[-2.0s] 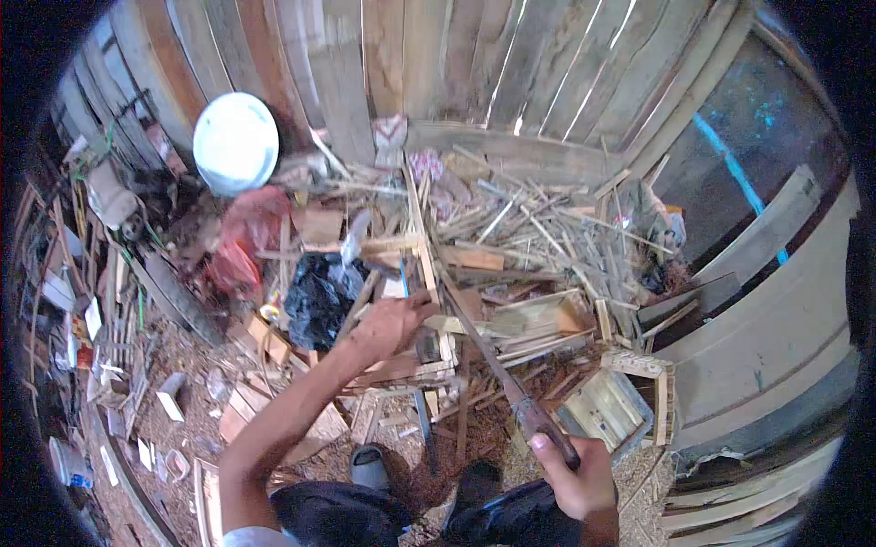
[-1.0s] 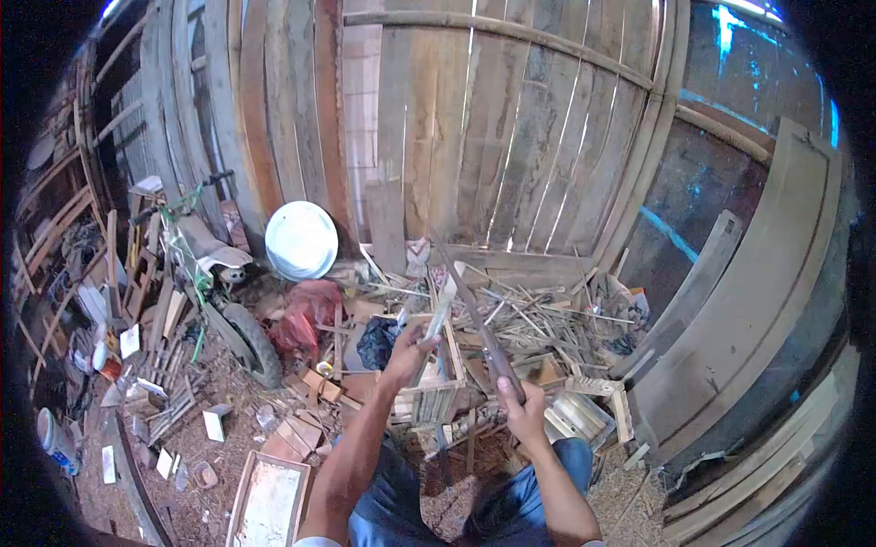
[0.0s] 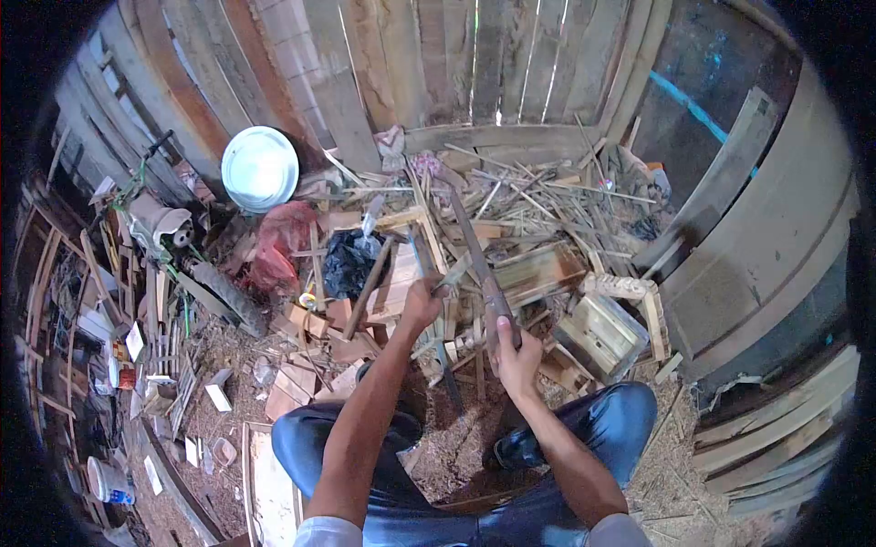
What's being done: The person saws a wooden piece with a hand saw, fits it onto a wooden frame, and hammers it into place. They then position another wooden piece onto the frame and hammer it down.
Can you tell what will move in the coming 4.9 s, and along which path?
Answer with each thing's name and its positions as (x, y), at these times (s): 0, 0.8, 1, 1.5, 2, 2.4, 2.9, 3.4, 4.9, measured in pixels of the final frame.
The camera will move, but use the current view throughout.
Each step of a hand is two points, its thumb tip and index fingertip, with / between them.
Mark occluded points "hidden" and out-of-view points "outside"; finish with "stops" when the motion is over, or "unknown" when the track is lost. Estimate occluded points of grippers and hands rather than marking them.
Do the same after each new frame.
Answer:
hand saw with brown handle: (482, 267) (468, 281) (464, 278) (455, 285) (451, 290) (453, 292) (455, 298) (452, 280) (449, 277)
thin flat wooden slat: (450, 276) (455, 270) (456, 270) (457, 267) stops
right hand: (502, 319)/(497, 336) (484, 324)/(485, 344) (477, 325)/(478, 346) (467, 333)/(465, 354) (459, 330)/(465, 354) (456, 335)/(459, 350) (462, 347)/(466, 367) (458, 330)/(465, 347) (451, 316)/(460, 329)

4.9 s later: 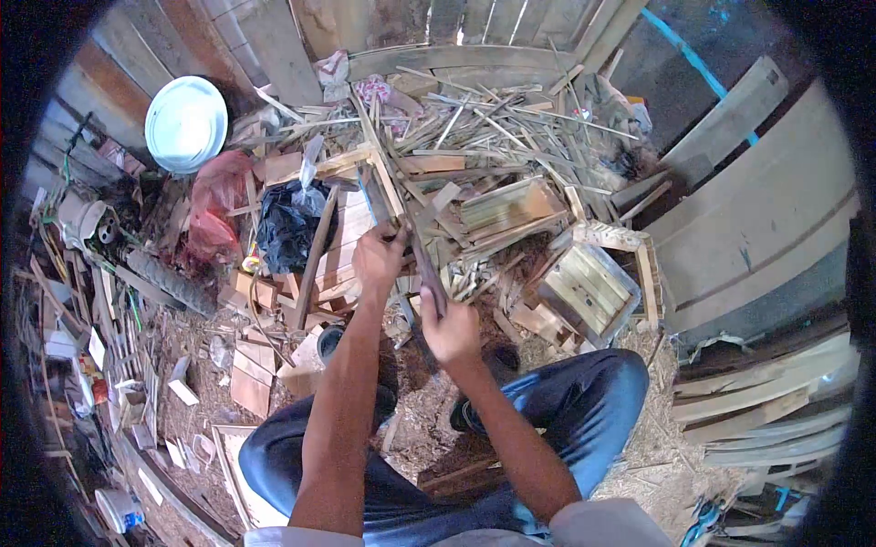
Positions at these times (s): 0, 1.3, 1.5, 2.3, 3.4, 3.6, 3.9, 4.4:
hand saw with brown handle: (415, 237) (430, 273) (418, 236) (417, 247) (421, 220) (474, 182) (464, 160) (481, 131)
thin flat wooden slat: (427, 215) (426, 216) (429, 214) (427, 215) (425, 216) (422, 218) (416, 201) (402, 216)
left hand: (408, 228)/(394, 231) (409, 224)/(393, 232) (411, 224)/(396, 234) (406, 227)/(392, 235) (406, 226)/(395, 232) (408, 231)/(400, 230) (395, 224)/(397, 199) (394, 248)/(391, 195)
right hand: (422, 291)/(433, 301) (446, 335)/(454, 354) (428, 284)/(439, 308) (422, 297)/(430, 318) (439, 267)/(446, 288) (508, 244)/(498, 281) (535, 258)/(526, 304) (593, 335)/(571, 380)

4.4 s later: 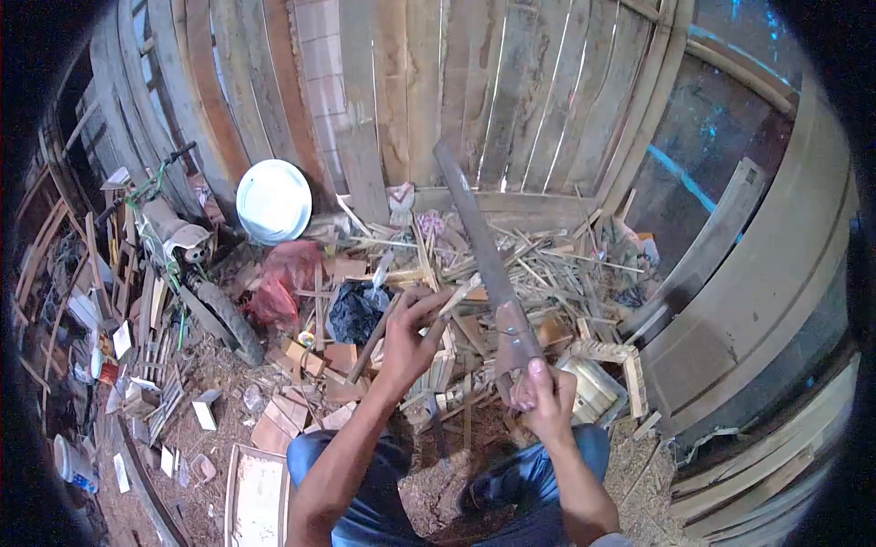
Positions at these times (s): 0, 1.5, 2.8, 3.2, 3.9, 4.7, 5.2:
hand saw with brown handle: (490, 265) (478, 325) (470, 341) (464, 343) (461, 354) (458, 360) (453, 332)
thin flat wooden slat: (452, 302) (451, 322) (457, 320) stops
left hand: (445, 318)/(448, 291) (444, 333)/(443, 324) stops
right hand: (537, 359)/(532, 395) (499, 364)/(500, 376) (480, 369)/(481, 380) (478, 377)/(484, 402) (472, 387)/(477, 407) (466, 398)/(469, 422) (452, 370)/(459, 378)

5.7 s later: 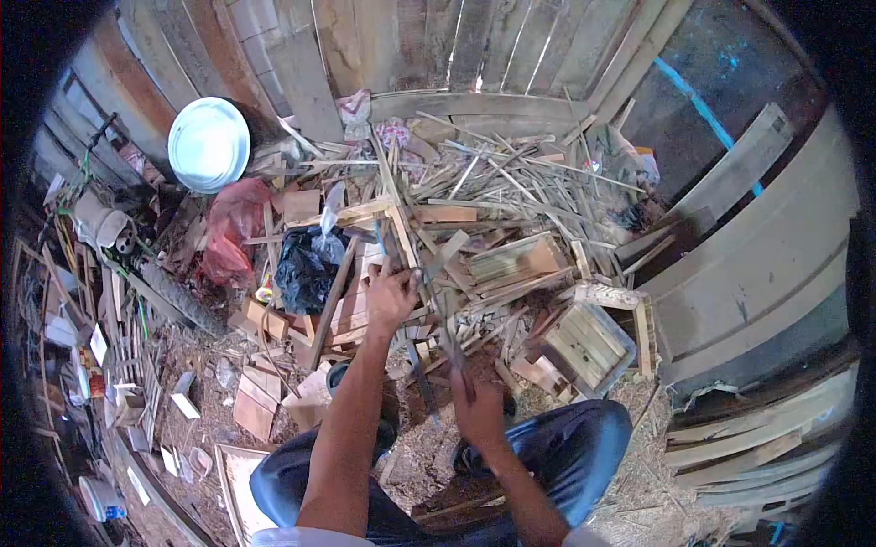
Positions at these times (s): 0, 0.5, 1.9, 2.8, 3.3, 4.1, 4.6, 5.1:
hand saw with brown handle: (442, 323) (445, 334) (444, 329) (433, 282) (438, 302) (439, 308) (450, 342) (431, 284)
left hand: (419, 273)/(411, 270) (420, 275)/(413, 270) (420, 276)/(411, 271) (421, 292)/(409, 274) (420, 290)/(413, 280) (418, 291)/(411, 284) (415, 283)/(410, 276) (419, 289)/(411, 283)
right hand: (452, 374)/(454, 376) (460, 387)/(462, 386) (458, 384)/(460, 374) (443, 317)/(439, 344) (443, 341)/(447, 353) (447, 358)/(454, 367) (460, 387)/(465, 404) (445, 338)/(456, 358)

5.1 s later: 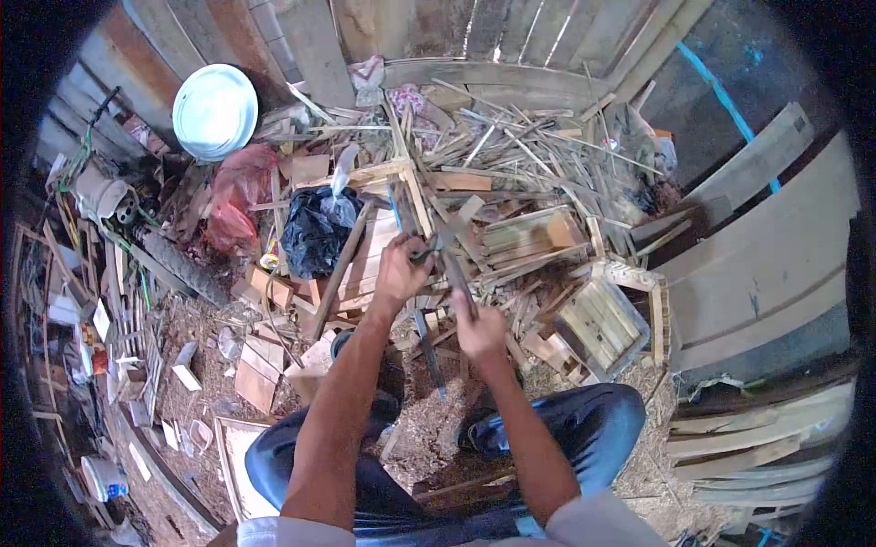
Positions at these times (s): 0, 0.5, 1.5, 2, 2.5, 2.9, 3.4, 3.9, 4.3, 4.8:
hand saw with brown handle: (446, 250) (463, 293) (450, 263) (462, 298) (448, 259) (454, 268) (473, 317) (449, 251) (447, 251) (469, 305)
right hand: (459, 308)/(469, 329) (474, 338)/(479, 355) (458, 306)/(458, 312) (473, 339)/(473, 340) (461, 320)/(469, 325) (467, 319)/(474, 317) (489, 365)/(490, 367) (466, 306)/(471, 315) (457, 299)/(464, 321) (484, 359)/(480, 369)

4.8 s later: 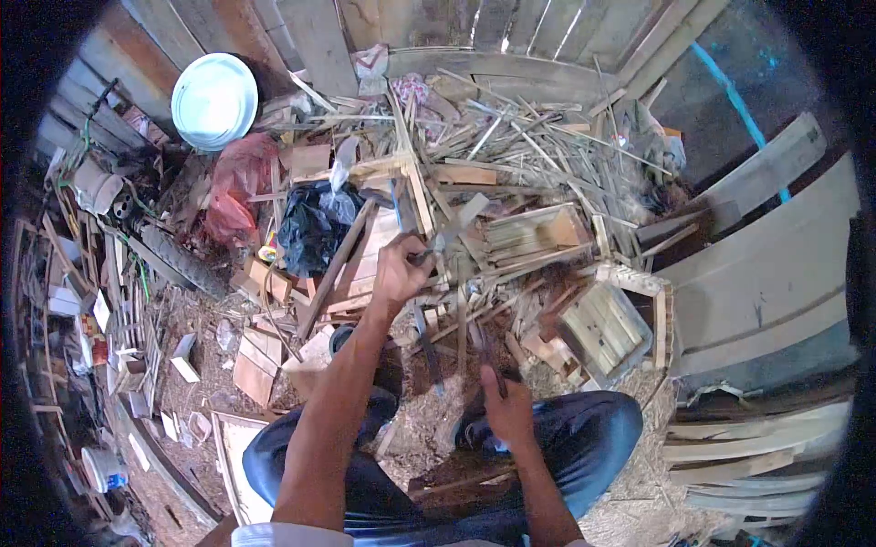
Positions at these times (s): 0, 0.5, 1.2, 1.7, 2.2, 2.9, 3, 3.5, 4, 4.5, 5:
hand saw with brown handle: (469, 309) (451, 260) (472, 315) (442, 235) (466, 307) (451, 241) (451, 216) (622, 197) (716, 173) (650, 204) (590, 229)
thin flat wooden slat: (452, 228) (454, 229) (456, 229) (449, 223) (452, 225) (454, 226) (457, 224) (493, 248) (568, 264) (511, 211) (468, 223)
left hand: (431, 253)/(421, 248) (432, 254)/(422, 248) (435, 255)/(427, 245) (431, 252)/(426, 243) (433, 251)/(425, 243) (437, 251)/(424, 235) (435, 251)/(423, 234) (447, 290)/(458, 260) (501, 316)/(529, 271) (472, 244)/(475, 215) (446, 246)/(447, 235)
right hand: (484, 366)/(479, 374) (458, 312)/(466, 315) (476, 374)/(487, 370) (444, 277)/(453, 284) (474, 364)/(479, 366) (468, 285)/(473, 301) (487, 274)/(490, 292) (615, 286)/(588, 302) (671, 329)/(631, 333) (643, 314)/(603, 326) (600, 291)/(581, 314)

